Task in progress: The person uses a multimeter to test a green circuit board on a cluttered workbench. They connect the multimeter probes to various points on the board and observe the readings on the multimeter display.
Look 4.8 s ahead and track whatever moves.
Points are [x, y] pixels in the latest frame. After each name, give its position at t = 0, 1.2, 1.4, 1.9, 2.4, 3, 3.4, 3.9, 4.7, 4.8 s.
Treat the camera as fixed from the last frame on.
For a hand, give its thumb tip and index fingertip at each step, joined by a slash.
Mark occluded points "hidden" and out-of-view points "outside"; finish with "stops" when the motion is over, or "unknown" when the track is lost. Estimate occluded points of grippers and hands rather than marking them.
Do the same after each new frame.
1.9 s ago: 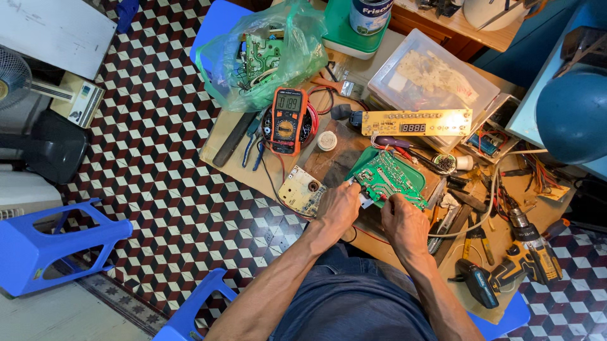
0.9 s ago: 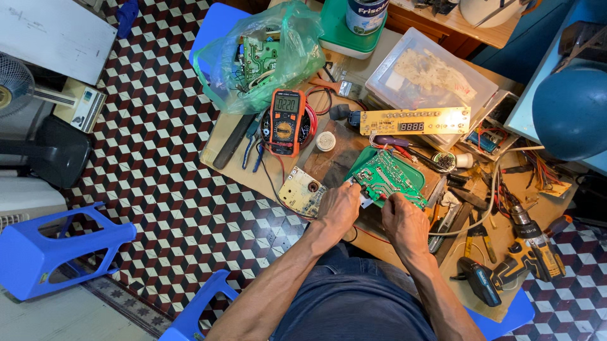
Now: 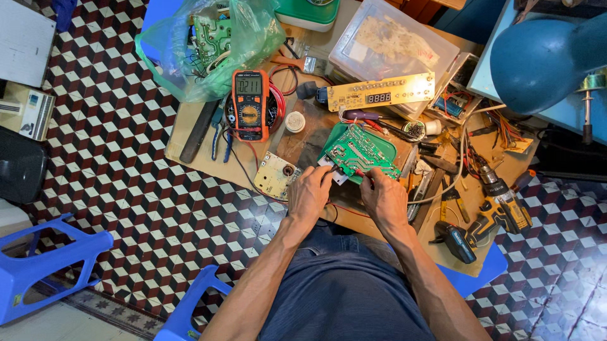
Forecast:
red multimeter probe: [362, 175] [360, 175] [358, 175] [358, 175] [359, 174] [354, 177] [349, 181] [345, 183] [351, 180] [351, 180]
left hand: [330, 174]/[328, 167] [336, 176]/[333, 177] [337, 177]/[335, 176] [336, 179]/[335, 178] [338, 178]/[336, 176] [335, 178]/[334, 175] [329, 179]/[332, 175] [323, 180]/[326, 175] [321, 170]/[321, 165] [323, 170]/[321, 164]
right hand: [364, 179]/[367, 177] [361, 181]/[363, 179] [359, 180]/[362, 179] [360, 180]/[364, 179] [361, 179]/[364, 179] [356, 181]/[361, 184] [350, 184]/[355, 185] [344, 184]/[349, 185] [353, 182]/[354, 184] [353, 182]/[355, 183]

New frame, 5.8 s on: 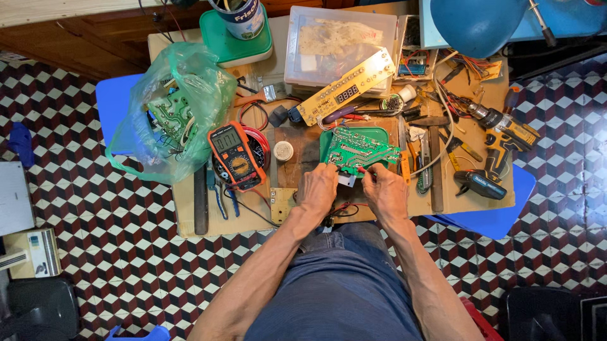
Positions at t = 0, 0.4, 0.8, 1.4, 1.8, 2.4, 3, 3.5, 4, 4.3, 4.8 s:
left hand: [333, 177]/[332, 175] [335, 177]/[336, 176] [334, 180]/[336, 176] [335, 179]/[336, 176] [335, 181]/[335, 176] [336, 180]/[336, 177] [336, 172]/[333, 170] [337, 172]/[334, 168] [336, 171]/[334, 170] [341, 170]/[338, 169] [342, 170]/[339, 168]

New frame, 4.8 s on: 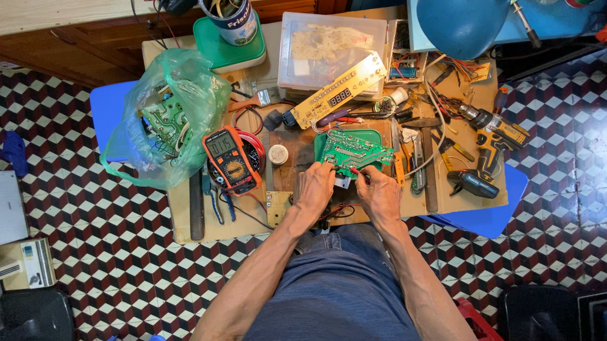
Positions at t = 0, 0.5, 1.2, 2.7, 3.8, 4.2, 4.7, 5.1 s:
red multimeter probe: [357, 171] [354, 170] [353, 171] [353, 172] [314, 202] [329, 203] [366, 195] [363, 183]
black multimeter probe: [333, 168] hidden hidden hidden [226, 173] [222, 172] [235, 175] [304, 186]
left hand: [333, 172]/[330, 171] [333, 171]/[334, 170] [332, 173]/[333, 172] [333, 174]/[333, 172] [235, 175]/[227, 171] [233, 170]/[224, 176] [251, 176]/[249, 169] [306, 188]/[306, 182]
right hand: [360, 174]/[361, 173] [354, 173]/[357, 172] [354, 174]/[358, 173] [355, 174]/[358, 173] [314, 205]/[315, 198] [333, 211]/[334, 204] [363, 198]/[366, 196] [365, 187]/[368, 184]

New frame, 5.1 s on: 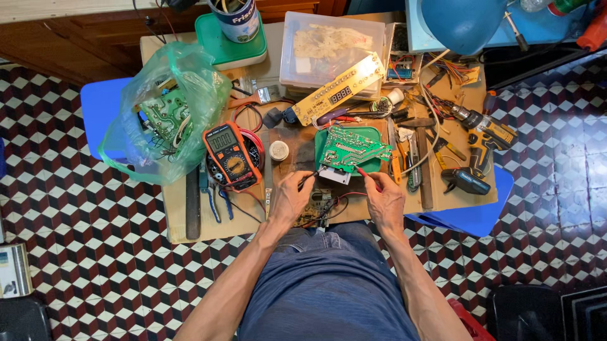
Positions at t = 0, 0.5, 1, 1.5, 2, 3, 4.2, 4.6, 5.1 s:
black multimeter probe: [308, 177] [311, 175] [323, 168] [330, 164] [336, 164] [338, 162] hidden hidden hidden
left hand: [311, 179]/[309, 173] [313, 177]/[311, 171] [325, 170]/[323, 163] [332, 166]/[330, 161] [336, 168]/[335, 163] [338, 165]/[337, 165] [351, 172]/[352, 168] [351, 169]/[350, 167] [342, 167]/[343, 166]
right hand: [368, 178]/[369, 176] [366, 176]/[367, 173] [363, 167]/[364, 168] stops

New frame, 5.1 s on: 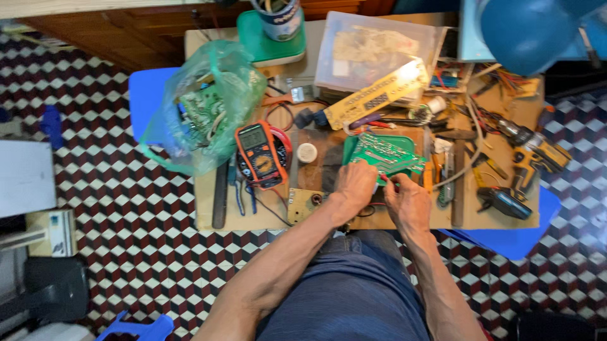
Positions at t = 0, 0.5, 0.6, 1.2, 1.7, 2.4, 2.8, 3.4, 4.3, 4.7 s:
red multimeter probe: [387, 179] [389, 178] [390, 179] [392, 180] [403, 188] [397, 188] stops
left hand: [367, 178]/[369, 177] [362, 173]/[363, 174] [361, 174]/[361, 175] [363, 171]/[359, 176] [364, 172]/[357, 176] [363, 176]/[358, 179] [353, 178]/[353, 170] [358, 183]/[357, 176] [357, 180]/[355, 182] [360, 178]/[357, 181]
right hand: [389, 181]/[391, 182] [393, 181]/[394, 180] [393, 181]/[393, 180] [395, 183]/[395, 182] [407, 191]/[407, 187] [401, 192]/[400, 188] stops

